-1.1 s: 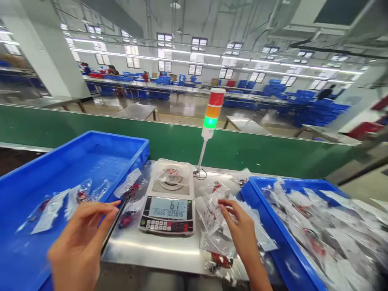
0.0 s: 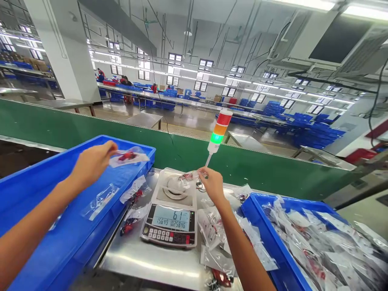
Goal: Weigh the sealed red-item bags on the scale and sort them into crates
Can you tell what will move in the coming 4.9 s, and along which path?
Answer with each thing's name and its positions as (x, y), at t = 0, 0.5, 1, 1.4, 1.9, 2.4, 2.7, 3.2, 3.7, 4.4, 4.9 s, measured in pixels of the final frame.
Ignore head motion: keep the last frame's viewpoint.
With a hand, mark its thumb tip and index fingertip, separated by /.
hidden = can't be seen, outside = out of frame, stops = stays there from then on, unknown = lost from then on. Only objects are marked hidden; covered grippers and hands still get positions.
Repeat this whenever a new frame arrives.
sealed clear bag of red items: (186, 179) (244, 198) outside outside (225, 215) (178, 185) (177, 185) (177, 185) (180, 184) (142, 172) (139, 255)
sealed clear bag of red items: (129, 157) (180, 179) (178, 181) (178, 181) (179, 182) (110, 178) (89, 210) stops
sealed clear bag of red items: hidden hidden hidden hidden hidden hidden (217, 220) (217, 220) (236, 227) (182, 181) (180, 180)
left hand: (116, 151)/(118, 153) (171, 173)/(172, 169) outside/(188, 286) (193, 282)/(196, 282) (192, 163)/(190, 160) (112, 155)/(110, 153) (145, 204)/(145, 199) (139, 218)/(140, 214) (176, 189)/(178, 186) (134, 160)/(134, 160) (137, 228)/(136, 234)
right hand: (201, 173)/(197, 174) (255, 204)/(250, 203) unknown

